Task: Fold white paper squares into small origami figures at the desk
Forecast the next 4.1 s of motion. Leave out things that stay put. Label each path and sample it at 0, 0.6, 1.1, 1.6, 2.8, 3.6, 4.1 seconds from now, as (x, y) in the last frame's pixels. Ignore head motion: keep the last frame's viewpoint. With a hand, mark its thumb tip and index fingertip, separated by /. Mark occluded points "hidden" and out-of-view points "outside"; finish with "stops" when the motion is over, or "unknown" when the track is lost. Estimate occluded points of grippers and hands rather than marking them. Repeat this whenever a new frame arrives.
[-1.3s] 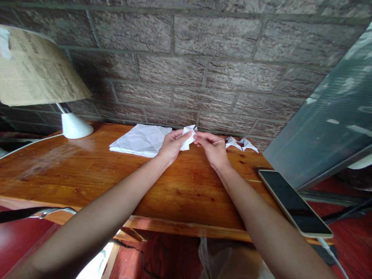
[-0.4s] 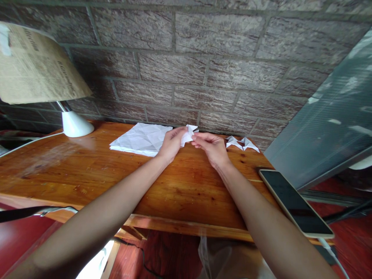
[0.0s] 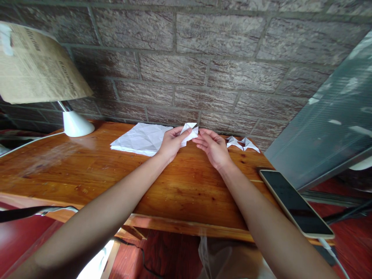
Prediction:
right hand: (199, 130)/(199, 131) (197, 136)/(197, 135) (194, 137)/(195, 136) (192, 136)/(191, 137) (191, 140)/(191, 145) (198, 137)/(197, 134) (200, 136)/(196, 133)

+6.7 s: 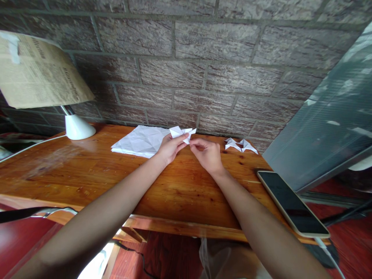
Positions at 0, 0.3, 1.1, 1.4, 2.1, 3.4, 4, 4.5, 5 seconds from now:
partly folded white paper origami figure: (183, 134) (184, 134) (186, 133) (186, 134) (192, 135) (194, 134) (192, 132) (194, 130) (190, 136)
left hand: (190, 134)/(185, 133) (191, 134)/(187, 134) (193, 135)/(188, 135) (193, 135)/(186, 137) (198, 143)/(194, 140) (196, 142)/(196, 137) (194, 139)/(190, 134) (193, 135)/(193, 133) (193, 135)/(191, 132)
right hand: (189, 144)/(187, 144) (193, 136)/(191, 139) (188, 141)/(192, 136) (190, 141)/(191, 137) (198, 134)/(201, 141) (196, 137)/(200, 149) (196, 137)/(194, 146) (201, 137)/(198, 132) (195, 139)/(196, 133)

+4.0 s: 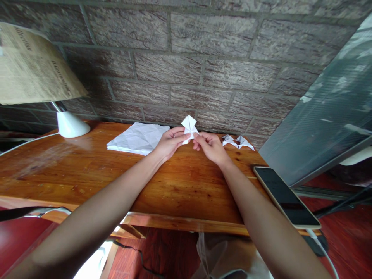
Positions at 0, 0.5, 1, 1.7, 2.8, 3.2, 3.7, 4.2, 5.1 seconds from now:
partly folded white paper origami figure: (189, 129) (192, 126) (187, 132) (187, 134) (188, 134) (187, 133) (187, 134) (187, 134) (187, 137)
right hand: (194, 133)/(191, 143) (198, 133)/(195, 128) (193, 135)/(193, 130) (187, 141)/(190, 143) (191, 139)/(191, 139) (189, 139)/(190, 140) (188, 139)/(189, 141) (189, 138)/(189, 138) (191, 138)/(188, 139)

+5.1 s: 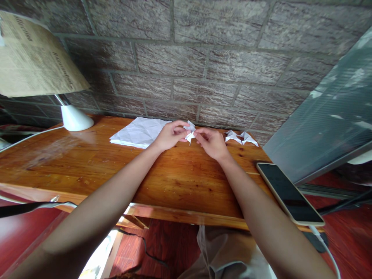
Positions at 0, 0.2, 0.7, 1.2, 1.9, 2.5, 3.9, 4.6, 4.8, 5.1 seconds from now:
right hand: (194, 133)/(191, 134) (194, 133)/(191, 134) (193, 132)/(192, 133) (191, 134)/(192, 135) (192, 133)/(192, 135) (192, 135)/(192, 135) (194, 134)/(191, 133) (193, 140)/(197, 139) (191, 140)/(191, 137) (190, 141)/(191, 142)

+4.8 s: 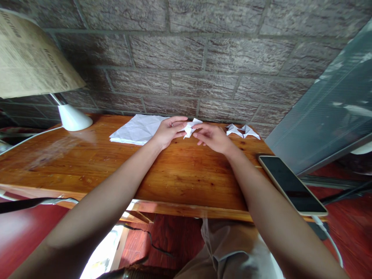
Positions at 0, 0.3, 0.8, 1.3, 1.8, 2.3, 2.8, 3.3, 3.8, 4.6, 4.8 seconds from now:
left hand: (190, 124)/(187, 119) (193, 124)/(190, 122) (191, 124)/(188, 122) (189, 122)/(186, 120) (193, 123)/(190, 122) (191, 123)/(188, 120) (192, 123)/(189, 120) (193, 133)/(193, 122) stops

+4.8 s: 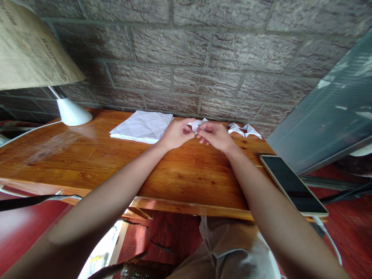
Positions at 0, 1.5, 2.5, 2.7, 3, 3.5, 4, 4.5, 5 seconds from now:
left hand: (196, 134)/(198, 122) (197, 127)/(198, 121) (198, 124)/(195, 119) (199, 125)/(195, 119) (199, 126)/(195, 120) (199, 126)/(194, 120) (199, 127)/(195, 121) stops
right hand: (194, 131)/(198, 133) (196, 128)/(202, 123) (197, 126)/(208, 114) (196, 127)/(206, 116) stops

